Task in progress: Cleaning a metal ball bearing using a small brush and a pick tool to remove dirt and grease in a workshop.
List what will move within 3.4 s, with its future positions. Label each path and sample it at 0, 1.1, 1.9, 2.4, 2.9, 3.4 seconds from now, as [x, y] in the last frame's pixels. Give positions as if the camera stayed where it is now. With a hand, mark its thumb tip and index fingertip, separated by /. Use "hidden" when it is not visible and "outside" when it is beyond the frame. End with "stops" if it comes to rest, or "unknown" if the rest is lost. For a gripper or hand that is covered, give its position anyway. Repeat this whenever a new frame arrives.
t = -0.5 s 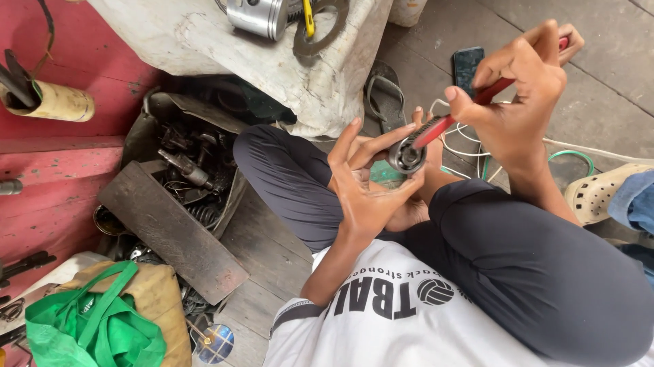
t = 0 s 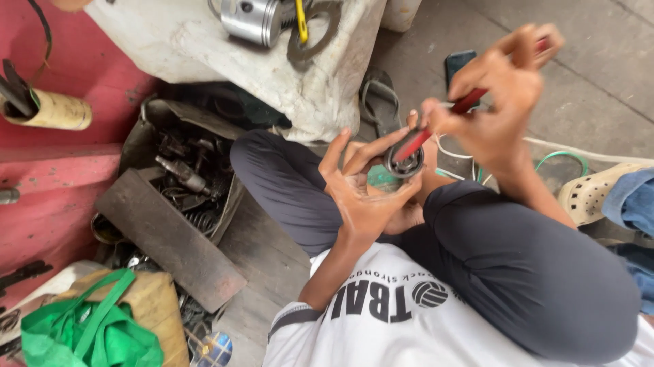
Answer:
metal ball bearing: [405, 159] [402, 173] [395, 188] [394, 182] [384, 193] [375, 193]
red-handled small brush: [465, 104] [455, 131] [438, 127] [429, 135] [445, 143] [434, 139]
left hand: [419, 177]/[347, 131] [420, 186]/[352, 143] [408, 196]/[354, 152] [406, 200]/[349, 155] [401, 198]/[345, 176] [391, 202]/[325, 178]
right hand: [422, 101]/[455, 107] [421, 130]/[446, 123] [406, 126]/[431, 122] [420, 138]/[420, 134] [427, 137]/[430, 141] [419, 132]/[419, 134]

